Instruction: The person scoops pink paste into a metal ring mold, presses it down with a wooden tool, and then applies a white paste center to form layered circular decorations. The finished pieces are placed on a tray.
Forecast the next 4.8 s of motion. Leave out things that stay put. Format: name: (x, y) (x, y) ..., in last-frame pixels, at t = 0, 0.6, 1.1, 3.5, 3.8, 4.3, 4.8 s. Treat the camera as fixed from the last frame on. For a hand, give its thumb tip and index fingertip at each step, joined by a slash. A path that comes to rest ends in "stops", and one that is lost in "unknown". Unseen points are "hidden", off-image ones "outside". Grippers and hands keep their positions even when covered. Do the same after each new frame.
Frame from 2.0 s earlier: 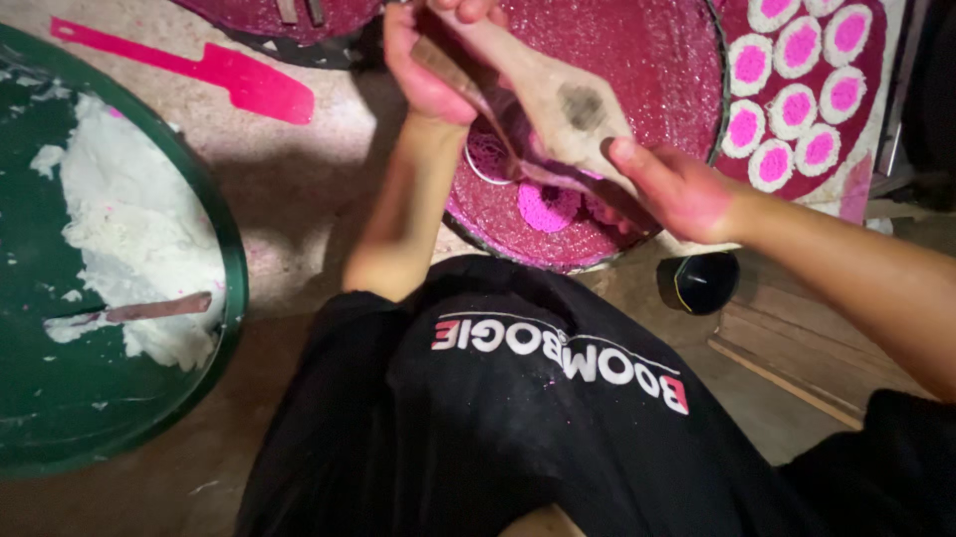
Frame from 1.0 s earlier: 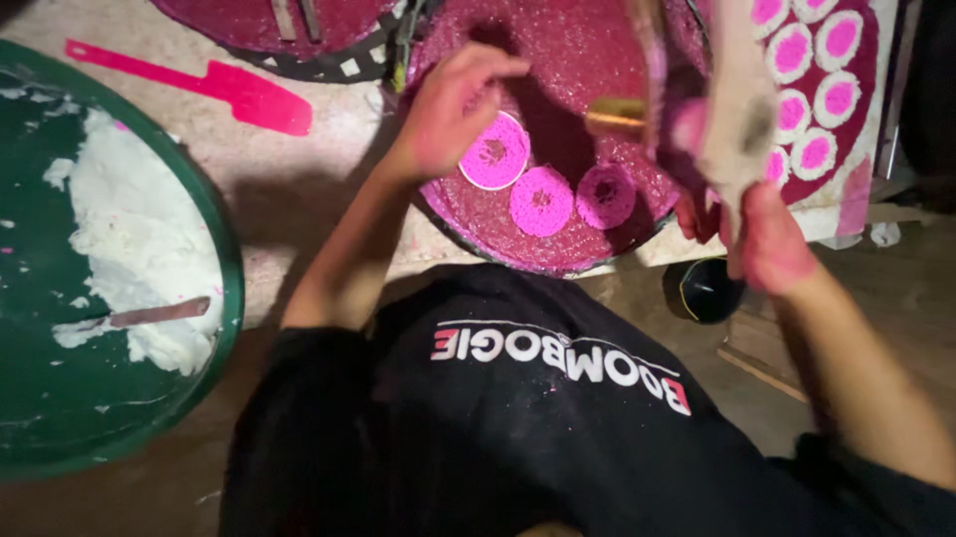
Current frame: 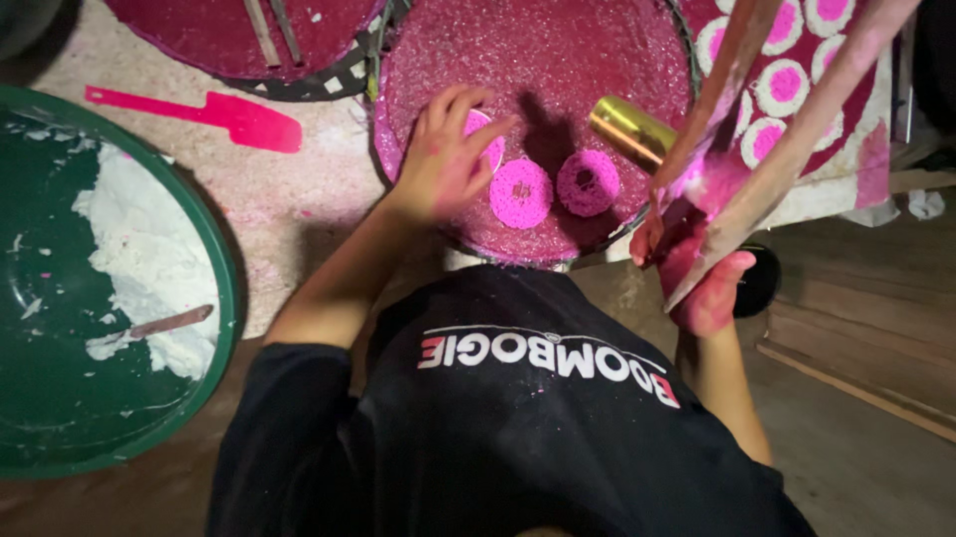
wooden lever press with brass nozzle: (714, 176) (723, 186) (701, 177) outside outside (767, 111) (572, 375)
thin white ring mold: (472, 146) (462, 150) (455, 112) (450, 63) (446, 54) outside (471, 32)
left hand: (482, 159)/(503, 126) (468, 193)/(461, 91) (468, 159)/(443, 58) outside (472, 91)/outside (516, 45)/outside (554, 400)/(596, 363)
right hand: (759, 266)/(660, 204) (765, 270)/(669, 213) (747, 259)/(654, 200) outside (671, 7)/(611, 25) (762, 186)/(704, 173) (639, 391)/(653, 307)

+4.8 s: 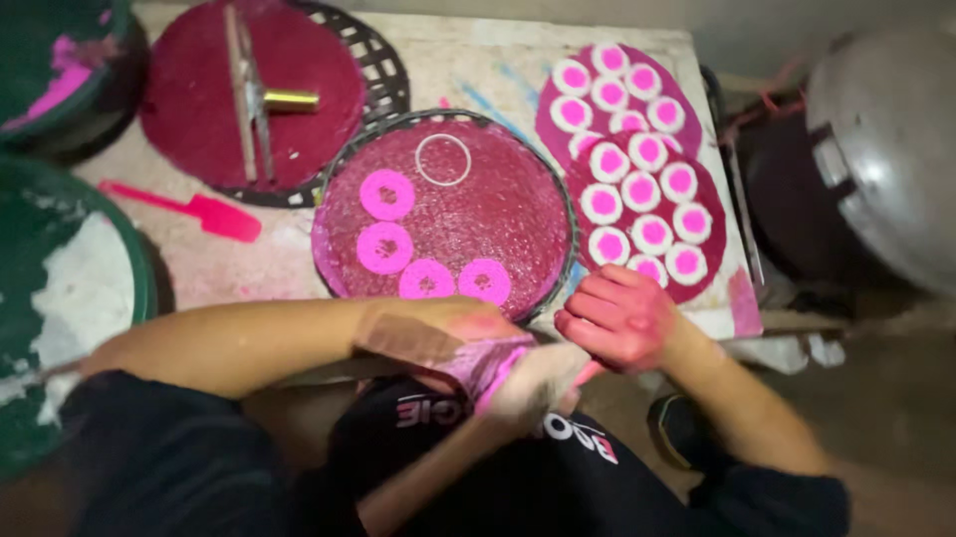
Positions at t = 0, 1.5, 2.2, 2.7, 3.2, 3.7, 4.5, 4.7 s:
wooden lever press with brass nozzle: (500, 376) outside outside outside outside outside outside outside
spreading knife coated in pink paste: hidden outside outside outside outside (9, 173) (84, 109) (42, 154)
left hand: (485, 397)/(521, 367) outside outside outside outside outside outside outside
right hand: (556, 388)/(559, 313) (26, 34)/(27, 12) (48, 165)/outside (18, 161)/outside (141, 203)/(76, 151) (145, 208)/(97, 166) (91, 147)/(44, 118) (36, 161)/outside

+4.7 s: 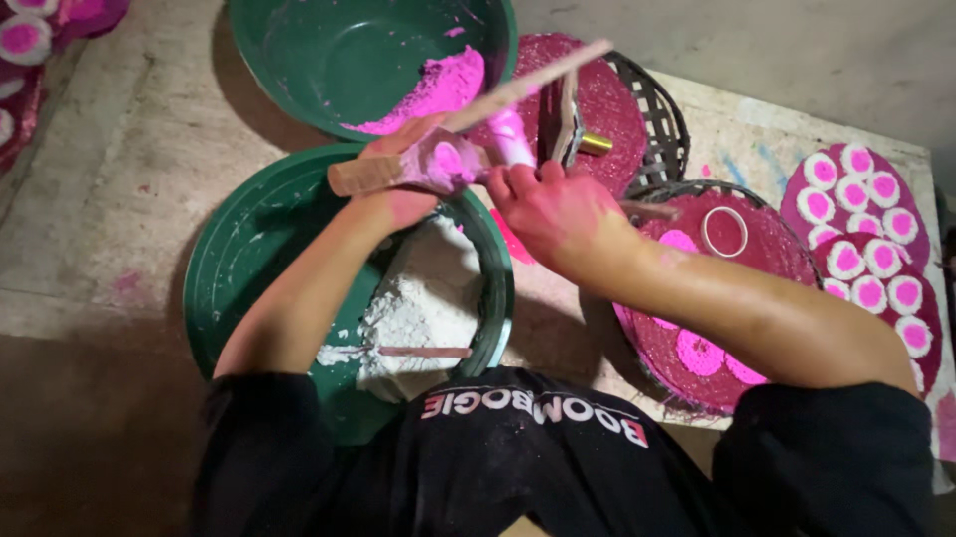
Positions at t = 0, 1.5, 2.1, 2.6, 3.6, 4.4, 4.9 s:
wooden lever press with brass nozzle: (445, 152) (626, 325) (804, 360) (810, 332) (774, 329) (678, 268) (674, 268)
round woven tray with dark red liner: (717, 298) (717, 298) (639, 261) (664, 281) (693, 272) stops
spreading knife coated in pink paste: (583, 197) (508, 114) hidden hidden hidden hidden hidden
left hand: (422, 119)/(439, 103) (604, 353)/(639, 321) (566, 190)/(568, 185) (553, 295)/(537, 275) (629, 295)/(637, 259) (575, 190)/(604, 198) (580, 200)/(607, 201)
right hand: (525, 192)/(504, 156) (669, 360)/(716, 293) (760, 434)/(765, 391) (763, 399)/(766, 354) (747, 406)/(736, 370) (734, 278)/(705, 316) (720, 276)/(718, 321)

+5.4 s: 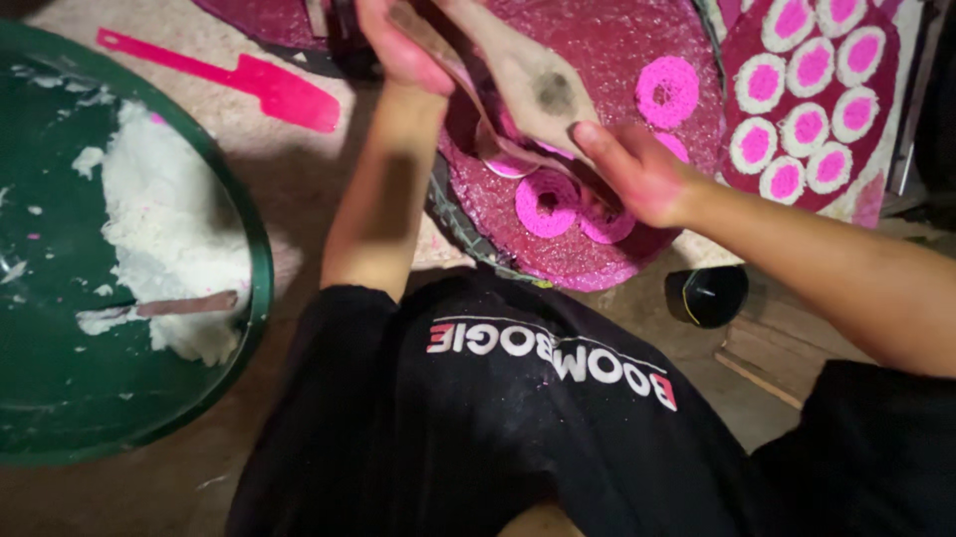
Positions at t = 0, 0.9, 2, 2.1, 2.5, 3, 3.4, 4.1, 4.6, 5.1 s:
wooden lever press with brass nozzle: (526, 104) (802, 179) (626, 89) (610, 90) (626, 85) (606, 93) (818, 118) (815, 210) (814, 226) (563, 305)
thin white ring mold: (508, 146) (534, 104) (590, 131) (590, 131) (590, 131) (590, 131) (599, 119) (601, 53) (590, 49) (602, 33)
left hand: outside/(433, 7) (519, 148)/(538, 35) unknown
right hand: (589, 130)/(585, 174) (845, 266)/(741, 214) (686, 112)/(667, 173) (668, 116)/(660, 179) (677, 113)/(677, 145) (660, 112)/(653, 151) (874, 173)/(780, 176) (831, 279)/(750, 242) (823, 296)/(760, 240) (646, 378)/(695, 289)

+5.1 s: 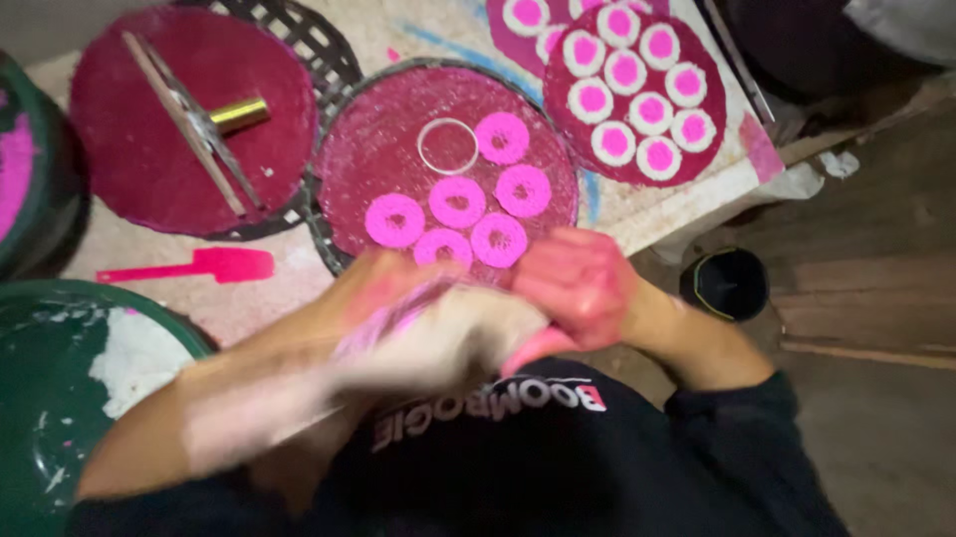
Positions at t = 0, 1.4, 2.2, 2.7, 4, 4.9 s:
wooden lever press with brass nozzle: (418, 336) outside outside outside (85, 236) outside
spreading knife coated in pink paste: hidden outside outside outside (74, 223) (20, 217)
left hand: (454, 331)/(470, 311) outside outside outside (19, 244)/(47, 210) outside
right hand: (515, 367)/(513, 279) outside outside outside (121, 247)/(53, 231) (136, 225)/(87, 192)

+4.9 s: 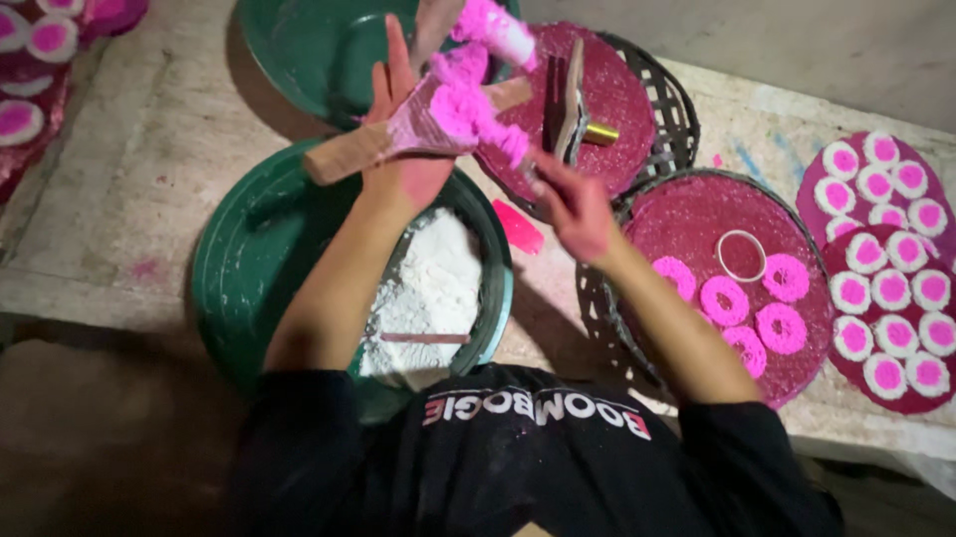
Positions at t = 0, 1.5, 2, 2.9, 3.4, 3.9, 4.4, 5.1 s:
wooden lever press with brass nozzle: (430, 107) (596, 345) (683, 290) (836, 290) (743, 291) (736, 265) (699, 239) (697, 229)
round woven tray with dark red liner: (720, 289) (720, 289) (720, 289) (652, 269) (678, 273) stops
spreading knife coated in pink paste: (511, 145) (460, 86) (460, 86) (460, 86) hidden hidden hidden hidden
left hand: (465, 116)/(444, 56) (573, 295)/(592, 267) (626, 296)/(653, 278) (553, 250)/(547, 233) (594, 253)/(577, 214) (645, 181)/(684, 172) (611, 151)/(634, 163) (614, 149)/(643, 165)
right hand: (538, 189)/(529, 149) (632, 390)/(624, 377) (703, 397)/(676, 345) (751, 361)/(762, 320) (768, 359)/(721, 333) (814, 302)/(751, 332) (756, 253)/(735, 271) (737, 248)/(731, 293)

